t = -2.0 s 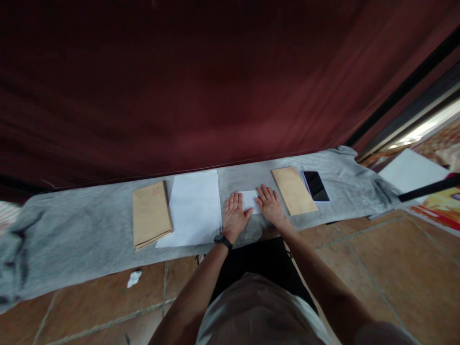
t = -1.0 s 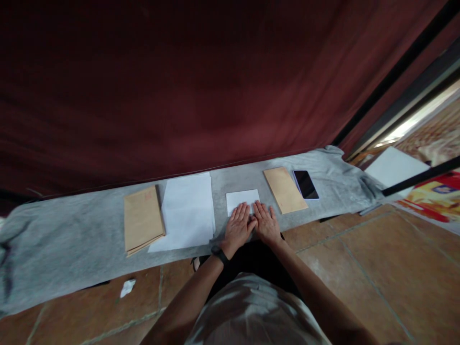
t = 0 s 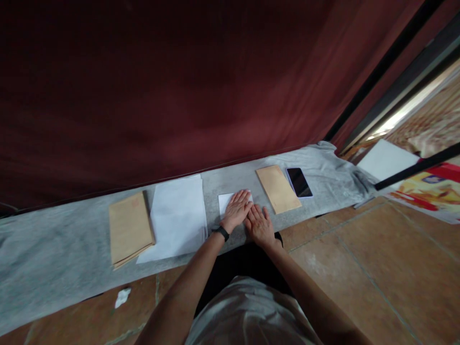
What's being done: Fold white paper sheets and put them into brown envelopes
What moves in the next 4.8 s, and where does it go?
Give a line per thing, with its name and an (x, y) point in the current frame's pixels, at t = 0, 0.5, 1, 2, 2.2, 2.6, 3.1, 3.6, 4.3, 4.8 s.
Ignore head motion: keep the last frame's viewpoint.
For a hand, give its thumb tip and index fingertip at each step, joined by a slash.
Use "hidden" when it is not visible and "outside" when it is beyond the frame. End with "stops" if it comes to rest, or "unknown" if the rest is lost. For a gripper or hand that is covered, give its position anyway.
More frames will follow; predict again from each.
left hand: (250, 204)/(251, 194) (225, 205)/(222, 195) (226, 210)/(224, 208) (232, 215)/(226, 206) (228, 215)/(224, 204) (224, 216)/(221, 204) (243, 229)/(238, 212) (236, 225)/(229, 211) (238, 212)/(232, 198) (243, 232)/(242, 216)
right hand: (246, 220)/(246, 207) (247, 220)/(247, 206) (247, 220)/(247, 206) (246, 212)/(243, 218) (248, 215)/(244, 217) (245, 221)/(244, 209) (242, 221)/(238, 209) (246, 212)/(246, 198) stops

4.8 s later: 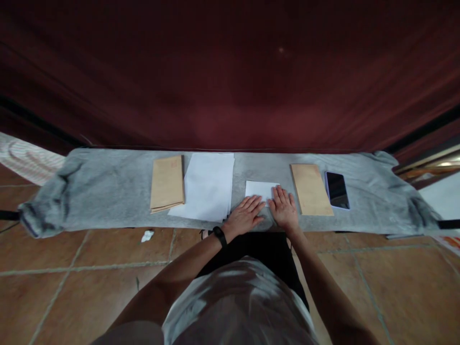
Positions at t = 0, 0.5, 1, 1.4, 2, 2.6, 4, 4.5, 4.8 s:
right hand: (270, 202)/(274, 188) (260, 209)/(260, 195) (264, 213)/(268, 198) (270, 214)/(276, 199) (262, 210)/(262, 198) (267, 194)/(268, 184) (266, 211)/(268, 197) (265, 212)/(265, 198) (262, 216)/(262, 202)

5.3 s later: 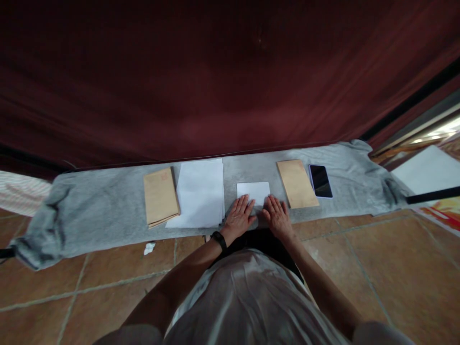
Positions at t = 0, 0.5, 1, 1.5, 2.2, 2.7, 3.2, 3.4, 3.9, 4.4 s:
left hand: (255, 218)/(254, 201) (252, 217)/(251, 200) (250, 214)/(244, 198) (257, 202)/(251, 188) (249, 205)/(251, 194) (256, 204)/(252, 191) (249, 196)/(249, 197) (252, 204)/(254, 206) (256, 214)/(256, 200) (263, 207)/(261, 195)
right hand: (264, 212)/(266, 198) (253, 209)/(254, 196) (263, 207)/(265, 194) (263, 207)/(265, 193) (267, 198)/(268, 192) (263, 192)/(260, 194) (265, 198)/(266, 193) (265, 200)/(267, 193) (269, 202)/(269, 193) (261, 214)/(257, 201)

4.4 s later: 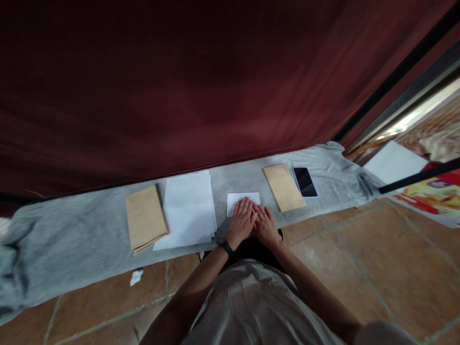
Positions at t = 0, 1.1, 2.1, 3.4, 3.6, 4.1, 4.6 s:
left hand: (255, 215)/(252, 202) (239, 211)/(234, 199) (242, 210)/(236, 198) (250, 231)/(248, 214) (251, 231)/(248, 214) (251, 229)/(245, 212) (255, 213)/(253, 200)
right hand: (253, 222)/(248, 210) (250, 209)/(250, 197) (253, 209)/(254, 196) (249, 224)/(246, 211) (252, 225)/(249, 212) (255, 225)/(255, 211) (255, 225)/(254, 212)

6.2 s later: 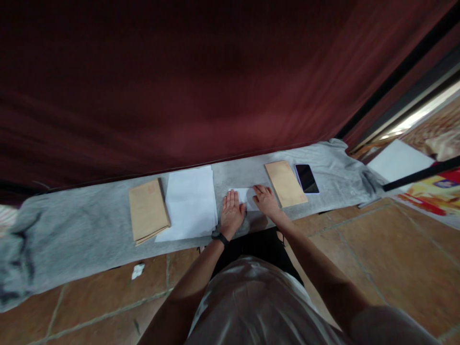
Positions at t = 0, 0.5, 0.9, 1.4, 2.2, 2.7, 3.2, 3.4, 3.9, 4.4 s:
left hand: (243, 205)/(236, 193) (242, 206)/(236, 193) (238, 207)/(235, 191) (239, 208)/(234, 198) (240, 217)/(248, 204) (251, 217)/(249, 204) (252, 219)/(250, 205) (251, 220)/(250, 204) (249, 220)/(244, 203) (241, 217)/(237, 202)
right hand: (255, 197)/(252, 188) (259, 195)/(256, 194) (263, 204)/(259, 202) (261, 207)/(259, 208) (258, 204)/(257, 202) (263, 211)/(264, 206) (264, 211)/(267, 207) (257, 211)/(256, 200) stops

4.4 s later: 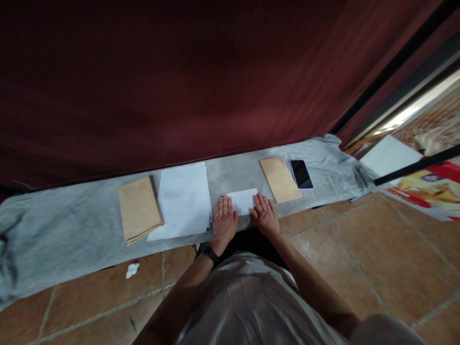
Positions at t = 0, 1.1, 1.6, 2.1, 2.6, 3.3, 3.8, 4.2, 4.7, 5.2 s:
left hand: (236, 213)/(232, 198) (238, 214)/(238, 203) (237, 216)/(232, 202) (242, 225)/(243, 208) (239, 223)/(234, 208) (234, 207)/(231, 194) (231, 202)/(230, 189) (229, 191)/(232, 181) (232, 215)/(238, 212) (244, 208)/(243, 195)
right hand: (252, 211)/(255, 197) (242, 206)/(242, 195) (247, 210)/(250, 196) (244, 223)/(243, 207) (256, 221)/(256, 206) (249, 202)/(246, 192) (250, 196)/(248, 189) (251, 189)/(243, 184) (257, 212)/(249, 208) (244, 206)/(243, 195)

